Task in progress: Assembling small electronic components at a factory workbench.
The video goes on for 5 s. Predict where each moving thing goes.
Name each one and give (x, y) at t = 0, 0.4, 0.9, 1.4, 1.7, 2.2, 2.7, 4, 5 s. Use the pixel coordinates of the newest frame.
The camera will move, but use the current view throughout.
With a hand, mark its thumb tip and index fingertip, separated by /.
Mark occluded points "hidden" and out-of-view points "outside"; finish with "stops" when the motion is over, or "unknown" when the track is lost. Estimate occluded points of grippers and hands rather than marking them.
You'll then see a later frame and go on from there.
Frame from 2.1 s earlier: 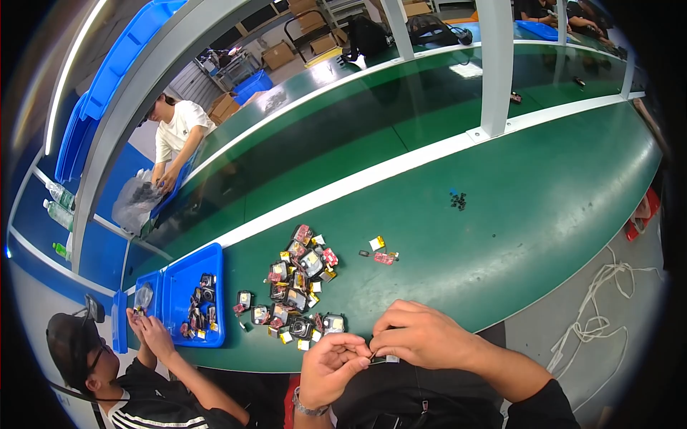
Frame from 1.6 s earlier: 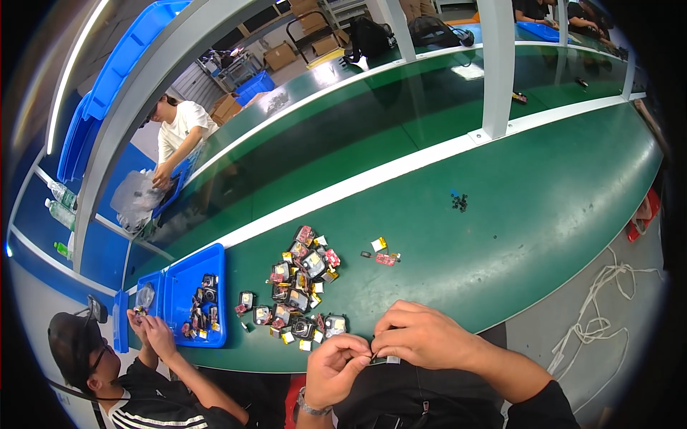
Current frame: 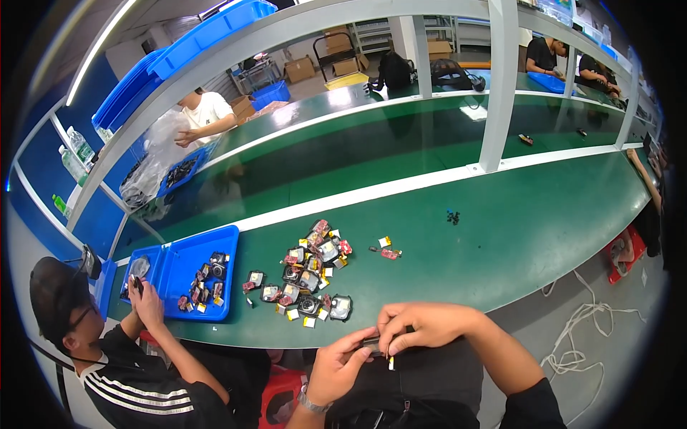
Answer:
black watch case with red circuit board and battery: (378, 346) (369, 344) (366, 350) (368, 352) stops
left hand: (369, 352)/(369, 327) (367, 354)/(365, 331) (356, 361)/(358, 350) (353, 361)/(356, 345) (353, 362)/(356, 346) (349, 366)/(354, 350) (349, 366)/(352, 350) (355, 365)/(357, 349) (355, 363)/(356, 349)
right hand: (389, 354)/(379, 352) (380, 353)/(379, 348) (375, 361)/(373, 357) (371, 366)/(368, 358) (369, 366)/(366, 355) (366, 368)/(365, 353) (365, 365)/(363, 354) (369, 368)/(367, 359) (370, 369)/(366, 359)

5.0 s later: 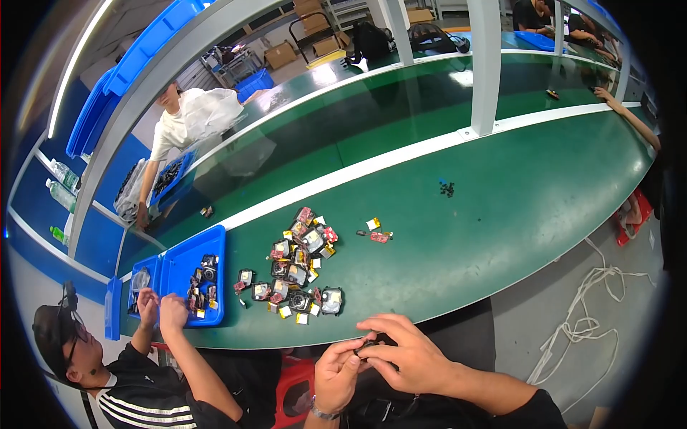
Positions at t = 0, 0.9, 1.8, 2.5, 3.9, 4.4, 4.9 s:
black watch case with red circuit board and battery: (368, 347) (369, 348) (375, 354) (371, 357) (389, 312) stops
left hand: (356, 357)/(356, 342) (357, 356)/(357, 341) (359, 368)/(366, 351) (357, 368)/(361, 350) (376, 319)/(376, 311) (375, 318)/(374, 310) (368, 310)/(370, 305)
right hand: (370, 363)/(365, 353) (376, 359)/(374, 353) (373, 365)/(366, 357) (376, 368)/(378, 359) (388, 323)/(384, 315) (390, 322)/(384, 317) (390, 319)/(389, 310)

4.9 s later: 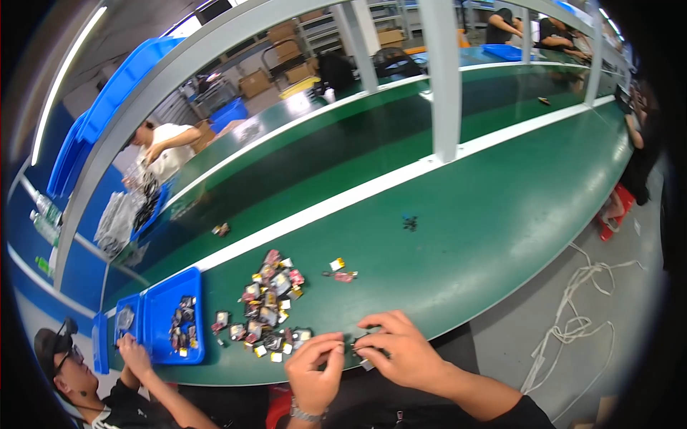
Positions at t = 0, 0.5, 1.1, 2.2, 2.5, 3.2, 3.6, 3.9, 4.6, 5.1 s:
black watch case with red circuit board and battery: (362, 345) (360, 353) (357, 352) (358, 351) (364, 350) (389, 308) (368, 345) (347, 357) stops
left hand: (339, 347)/(340, 342) (379, 237)/(377, 236) (412, 249)/(416, 241) (431, 247)/(431, 247) (355, 279)/(349, 279) (336, 393)/(324, 391) (334, 378)/(323, 374) (336, 354)/(324, 350) (335, 359)/(323, 351) (333, 360)/(323, 345)
right hand: (361, 354)/(358, 346) (360, 352)/(361, 349) (355, 351)/(355, 347) (360, 350)/(358, 345) (364, 349)/(362, 345) (380, 305)/(384, 302) (363, 351)/(362, 346) (351, 356)/(349, 351) (348, 361)/(345, 354) (348, 361)/(346, 355)

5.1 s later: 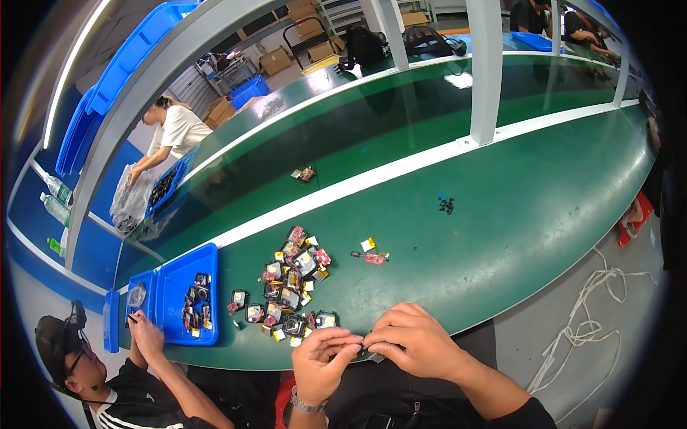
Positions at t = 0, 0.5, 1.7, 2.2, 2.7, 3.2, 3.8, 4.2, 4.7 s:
left hand: (355, 348)/(345, 331) (357, 349)/(346, 330) (360, 356)/(359, 336) (367, 341)/(370, 320) (373, 349)/(375, 340) (365, 361)/(362, 336) (365, 364)/(365, 340) (363, 364)/(366, 342) (359, 364)/(364, 343)
right hand: (373, 350)/(370, 343) (374, 351)/(369, 346) (376, 348)/(371, 347) (378, 357)/(373, 351) (380, 368)/(374, 362) (387, 361)/(380, 357) (378, 365)/(374, 360) (374, 369)/(370, 362) (373, 373)/(364, 364)

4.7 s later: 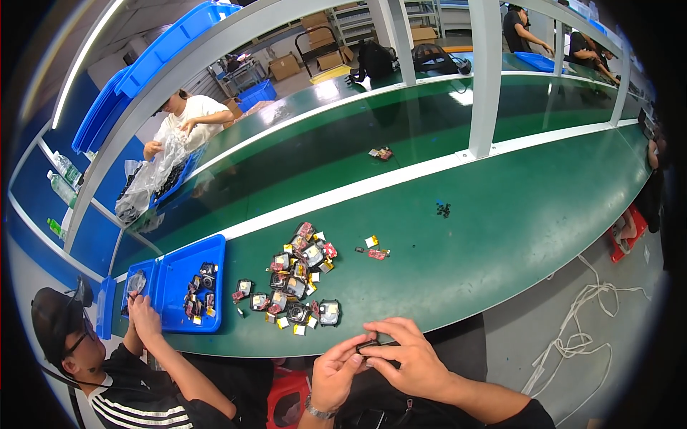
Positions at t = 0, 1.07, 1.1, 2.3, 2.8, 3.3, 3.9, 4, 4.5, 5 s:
left hand: (358, 355)/(363, 335) (359, 358)/(361, 340) (359, 358)/(361, 341) (368, 362)/(364, 348) (372, 363)/(372, 356) (366, 360)/(366, 350) (363, 358)/(361, 342) (363, 359)/(360, 341) (359, 360)/(356, 345) (351, 361)/(349, 346)
right hand: (372, 363)/(364, 352) (371, 361)/(368, 353) (371, 361)/(368, 354) (380, 354)/(375, 349) (377, 350)/(374, 346) (380, 361)/(378, 356) (379, 360)/(381, 353) (378, 362)/(378, 354) (372, 367)/(370, 356) (368, 369)/(364, 357)

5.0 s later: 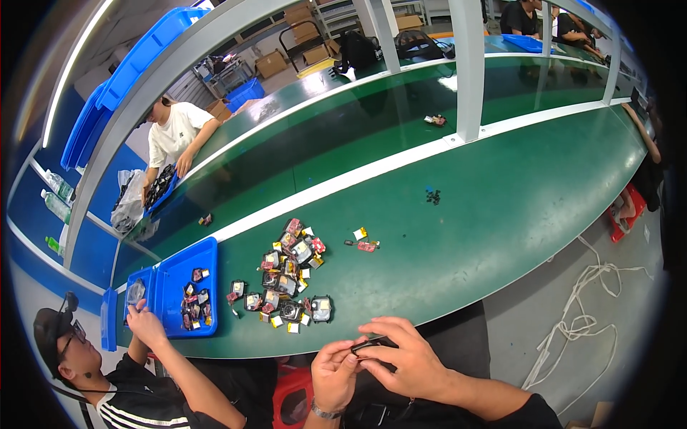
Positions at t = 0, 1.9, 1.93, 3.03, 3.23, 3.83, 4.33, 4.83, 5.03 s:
black watch case with red circuit board and battery: (367, 345) (362, 344) (363, 344) (367, 346) (365, 343) (339, 153) (346, 152) stops
left hand: (348, 357)/(346, 342) (354, 354)/(349, 338) (355, 354)/(350, 338) (355, 356)/(351, 340) (357, 352)/(349, 337) (335, 155)/(331, 147) (301, 191)/(301, 181) (303, 365)/(305, 359) (300, 368)/(301, 362)
right hand: (365, 365)/(361, 353) (375, 354)/(367, 341) (375, 354)/(368, 341) (374, 365)/(374, 353) (376, 357)/(371, 349) (433, 262)/(434, 257) (437, 261)/(437, 256) (338, 303)/(335, 277) (333, 322)/(324, 286)

